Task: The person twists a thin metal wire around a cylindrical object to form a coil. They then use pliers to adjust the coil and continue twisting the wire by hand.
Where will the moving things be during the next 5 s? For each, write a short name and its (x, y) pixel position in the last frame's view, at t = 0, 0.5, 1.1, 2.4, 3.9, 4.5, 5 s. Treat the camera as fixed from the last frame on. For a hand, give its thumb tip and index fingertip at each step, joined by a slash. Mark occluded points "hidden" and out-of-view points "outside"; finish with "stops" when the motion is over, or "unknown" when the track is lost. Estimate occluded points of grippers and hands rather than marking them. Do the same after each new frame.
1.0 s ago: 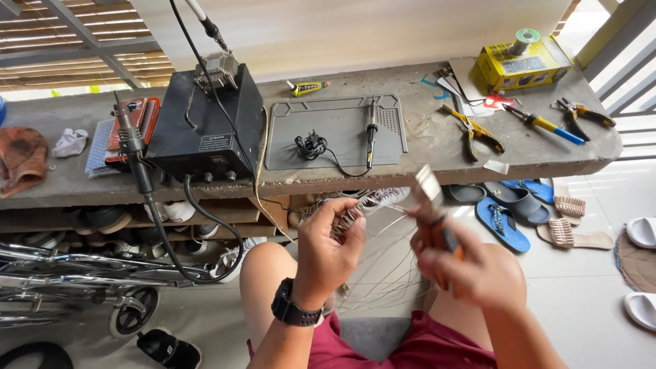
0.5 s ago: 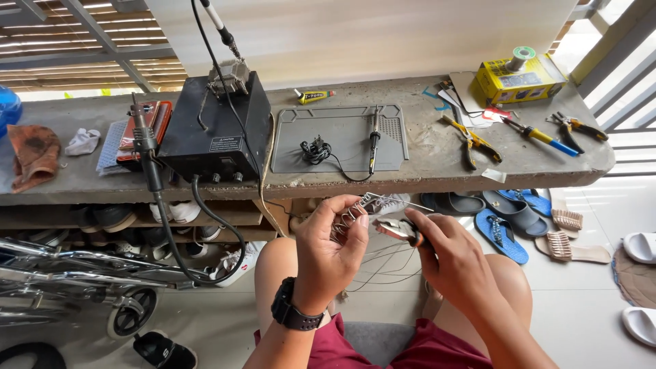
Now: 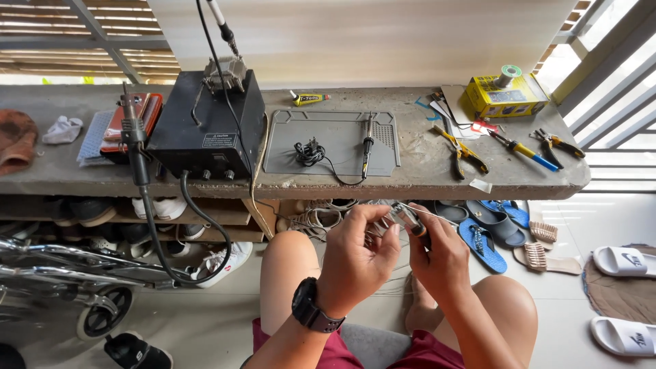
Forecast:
coiled silver wire: (378, 228) (385, 220) (376, 217) (360, 221) (350, 217) (349, 214) (342, 215)
orange and black combination pliers: (415, 227) (416, 223) (401, 221) (391, 224) (389, 219) (384, 220) (395, 221)
left hand: (394, 229)/(386, 212) (395, 225)/(390, 207) (384, 218)/(377, 200) (369, 222)/(361, 205) (369, 213)/(364, 201) (350, 208)/(353, 197) (331, 203)/(342, 191)
right hand: (414, 228)/(414, 208) (409, 223)/(402, 209) (394, 229)/(391, 202) (379, 227)/(377, 205) (381, 226)/(377, 204) (378, 237)/(376, 230) (395, 242)/(394, 229)

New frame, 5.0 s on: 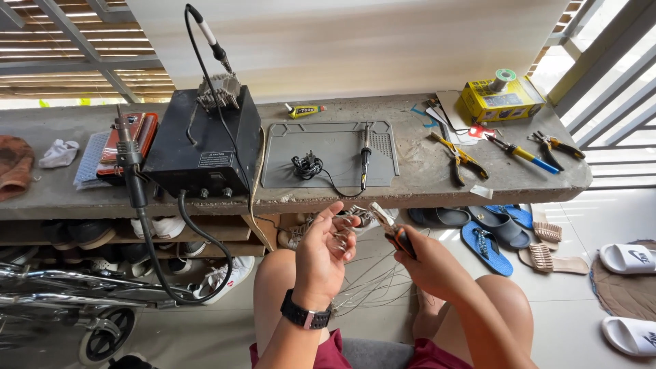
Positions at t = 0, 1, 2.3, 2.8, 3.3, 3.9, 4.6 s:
coiled silver wire: (342, 231) (374, 225) (398, 264) (401, 265) (364, 254) (318, 227) (323, 210)
orange and black combination pliers: (397, 233) (414, 163) (424, 177) stops
black soldering iron with bundled cord: (365, 157) (365, 157) (365, 157) (365, 157) (365, 157) (368, 151) (503, 63)
left hand: (331, 218)/(341, 206) (373, 224)/(377, 212) (409, 266)/(409, 254) (414, 270)/(413, 257) (387, 257)/(380, 231) (308, 221)/(321, 208) (314, 207)/(317, 190)
right hand: (398, 254)/(396, 241) (407, 177)/(417, 160) (410, 260)/(403, 258) (415, 257)/(406, 263) (400, 241)/(386, 232) (372, 171)/(371, 157) (558, 108)/(559, 89)

